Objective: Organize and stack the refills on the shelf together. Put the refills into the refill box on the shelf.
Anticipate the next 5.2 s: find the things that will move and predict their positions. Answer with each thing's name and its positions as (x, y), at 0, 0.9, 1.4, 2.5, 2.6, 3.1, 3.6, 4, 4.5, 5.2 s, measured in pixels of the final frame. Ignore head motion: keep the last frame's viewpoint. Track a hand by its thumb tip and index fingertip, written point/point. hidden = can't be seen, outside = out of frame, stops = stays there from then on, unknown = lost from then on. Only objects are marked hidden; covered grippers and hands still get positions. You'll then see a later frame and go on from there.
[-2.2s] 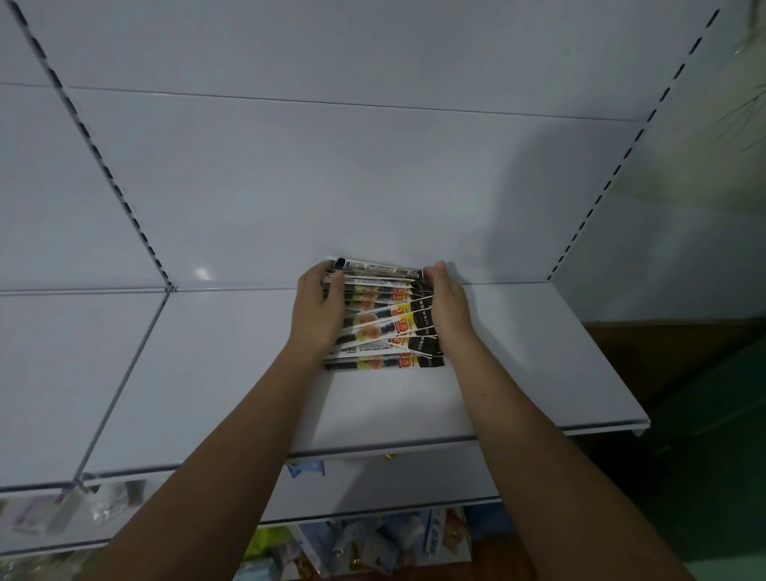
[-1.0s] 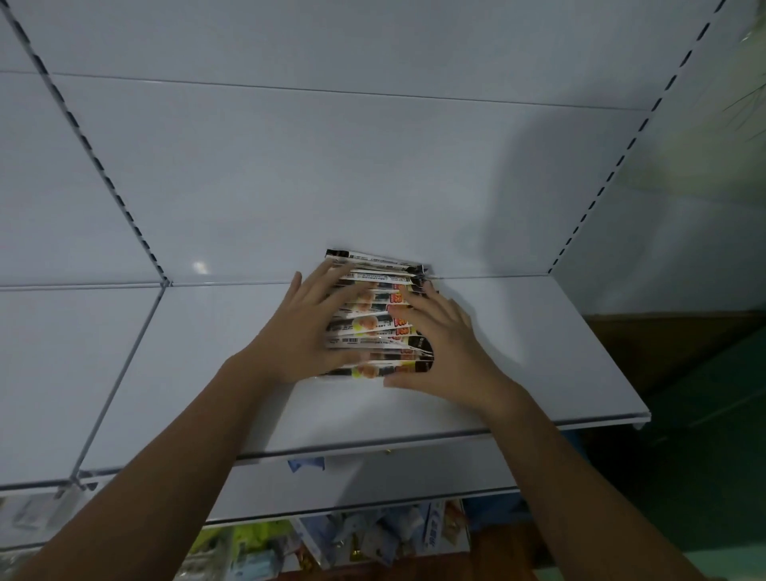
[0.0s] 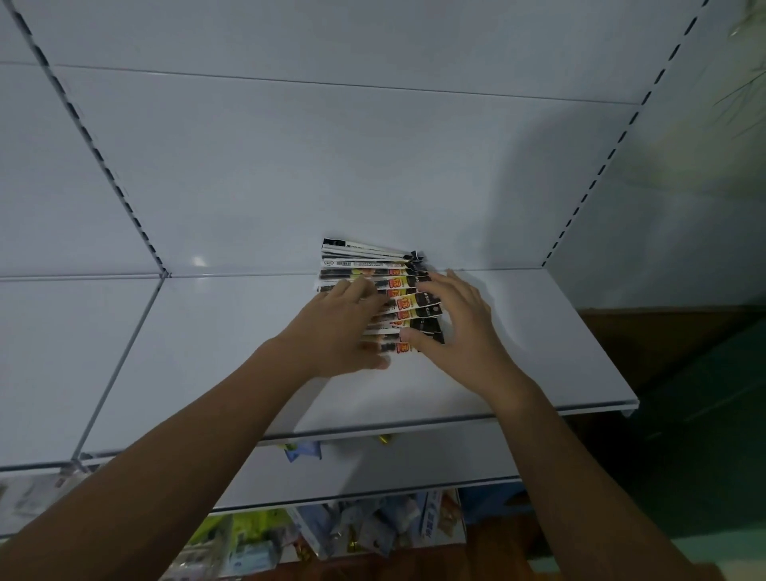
bunch of packaged pen refills: hidden hidden (392, 331) (389, 341) (389, 345) (371, 300) (347, 323) (347, 325) (362, 278) (175, 339)
pair of packaged pen refills: hidden hidden hidden hidden hidden hidden (398, 346) (397, 337) (419, 287) (289, 312)
left hand: (391, 359)/(389, 294) (390, 356)/(385, 328) (383, 348)/(386, 332) (398, 369)/(390, 349) (391, 361)/(380, 353) (373, 320)/(379, 309) (353, 347)/(358, 317) (353, 344)/(353, 331) (396, 288)/(387, 305) (188, 301)/(199, 286)
right hand: (403, 330)/(419, 280) (405, 347)/(431, 280) (416, 342)/(437, 289) (454, 309)/(445, 297) (454, 309)/(447, 298) (425, 327)/(426, 306) (399, 355)/(402, 333) (414, 325)/(413, 338) (409, 280)/(394, 291) (279, 311)/(268, 310)

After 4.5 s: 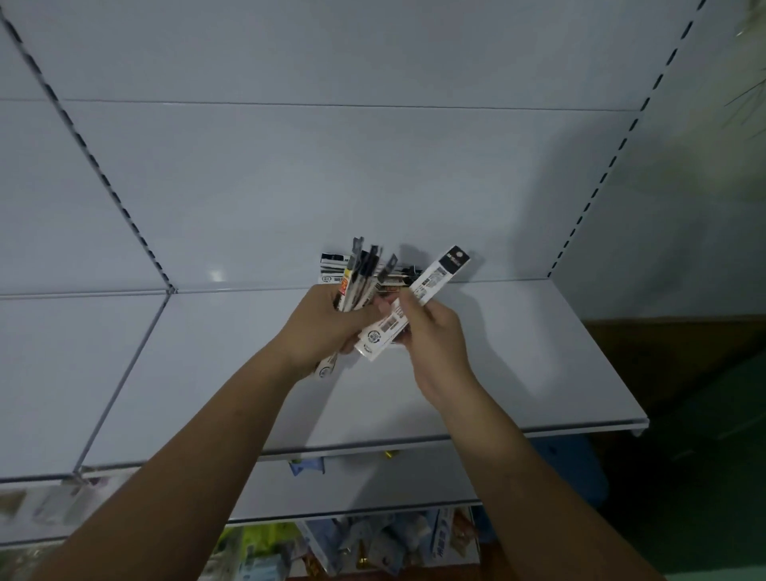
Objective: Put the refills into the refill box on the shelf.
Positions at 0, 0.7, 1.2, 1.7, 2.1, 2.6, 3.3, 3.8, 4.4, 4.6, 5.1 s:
bunch of packaged pen refills: (353, 294) (168, 356) outside outside outside outside outside outside outside outside outside
pair of packaged pen refills: (412, 302) (280, 328) outside outside outside outside outside outside outside outside outside
left hand: (387, 303)/(378, 320) (180, 319)/(193, 304) outside outside unknown
right hand: (402, 294)/(387, 306) (270, 327)/(259, 326) outside outside outside outside outside outside outside outside outside

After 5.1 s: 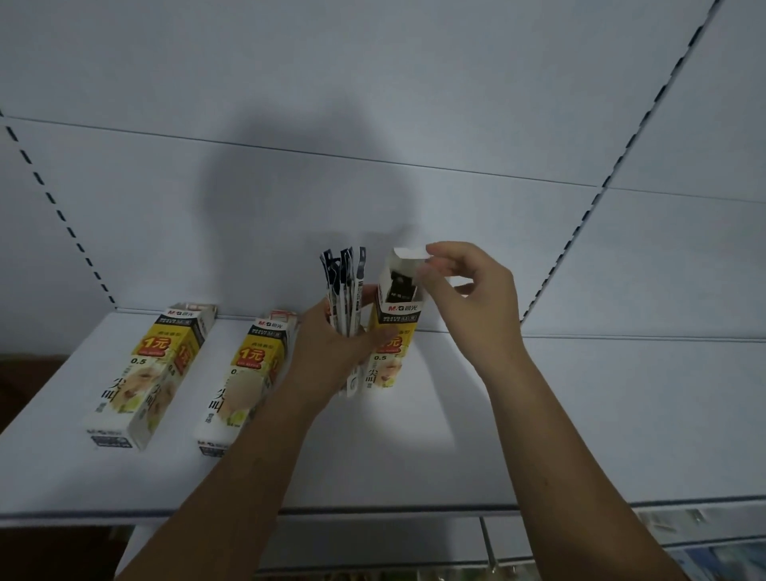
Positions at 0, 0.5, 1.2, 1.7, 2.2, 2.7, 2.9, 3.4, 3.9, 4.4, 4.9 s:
bunch of packaged pen refills: (347, 311) (316, 325) (314, 338) (328, 336) (314, 316) (339, 314) (335, 314) (333, 332) (326, 332) (318, 333) (309, 315)
left hand: (392, 331)/(378, 292) (327, 305)/(334, 315) (353, 343)/(344, 328) (353, 337)/(362, 330) (353, 313)/(343, 304) (375, 319)/(366, 290) (372, 314)/(360, 287) (346, 320)/(358, 335) (359, 343)/(356, 323) (362, 345)/(358, 336) (341, 300)/(337, 317)
right hand: (423, 264)/(425, 250) (414, 285)/(422, 274) (359, 329)/(356, 337) (383, 324)/(374, 328) (496, 215)/(508, 214) (448, 238)/(461, 227) (412, 274)/(423, 250) (382, 332)/(374, 330) (368, 335)/(358, 338) (401, 316)/(393, 315) (506, 223)/(498, 228)

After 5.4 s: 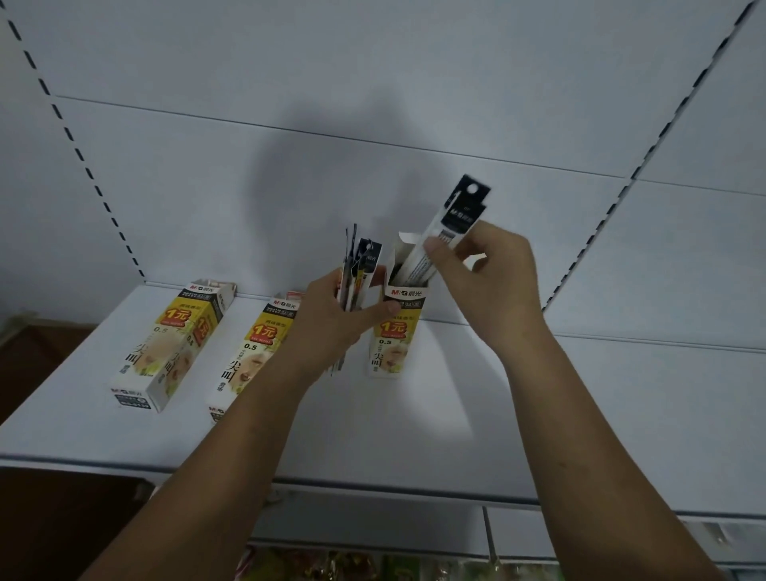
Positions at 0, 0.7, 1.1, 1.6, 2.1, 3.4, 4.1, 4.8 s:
bunch of packaged pen refills: (354, 291) (334, 317) (334, 311) (336, 317) (338, 321) (346, 286) (351, 289) (352, 315)
left hand: (394, 302)/(384, 277) (345, 304)/(359, 324) (361, 309)/(362, 311) (360, 311)/(368, 304) (361, 310)/(374, 313) (390, 299)/(383, 270) (388, 304)/(380, 270) (360, 306)/(380, 343)
right hand: (433, 239)/(435, 249) (402, 297)/(398, 296) (370, 310)/(362, 315) (385, 312)/(376, 313) (385, 318)/(375, 324) (416, 235)/(422, 248) (411, 268)/(392, 277) (388, 308)/(381, 305)

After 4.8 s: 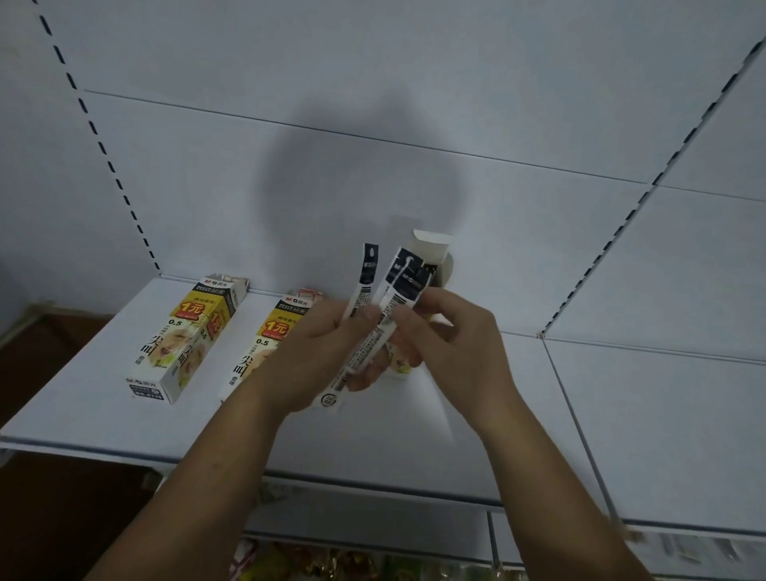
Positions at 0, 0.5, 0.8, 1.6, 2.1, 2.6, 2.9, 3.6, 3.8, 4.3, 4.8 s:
bunch of packaged pen refills: (365, 314) (333, 283) (366, 275) (368, 279) (367, 278) (370, 279) (367, 279) (371, 279) (371, 279) (360, 270) (409, 291)
left hand: (374, 305)/(393, 343) (352, 288)/(372, 302) (420, 316)/(403, 259) (411, 310)/(409, 268) (408, 308)/(406, 268) (409, 309)/(407, 269) (408, 310)/(405, 270) (409, 311)/(409, 270) (411, 310)/(409, 271) (396, 290)/(385, 257) (403, 312)/(419, 317)
right hand: (401, 308)/(395, 305) (519, 230)/(511, 229) (491, 198)/(484, 203) (486, 191)/(481, 192) (455, 219)/(452, 225) (444, 223)/(440, 224) (464, 204)/(457, 205) (428, 268)/(412, 258) (437, 252)/(418, 250) (462, 256)/(437, 255) (400, 305)/(401, 298)

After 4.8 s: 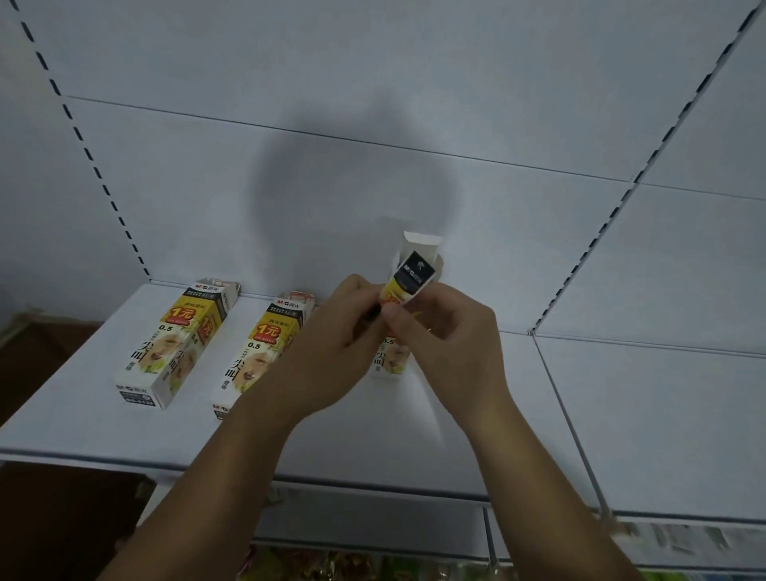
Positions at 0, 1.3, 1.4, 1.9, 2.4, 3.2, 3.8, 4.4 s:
left hand: (393, 312)/(409, 316) (403, 316)/(402, 275) (406, 316)/(403, 276) (396, 320)/(374, 263) (499, 405)/(491, 370) outside outside outside
right hand: (389, 305)/(389, 298) (409, 279)/(405, 281) (395, 305)/(396, 292) (444, 290)/(456, 261) (530, 402)/(548, 366) outside outside outside

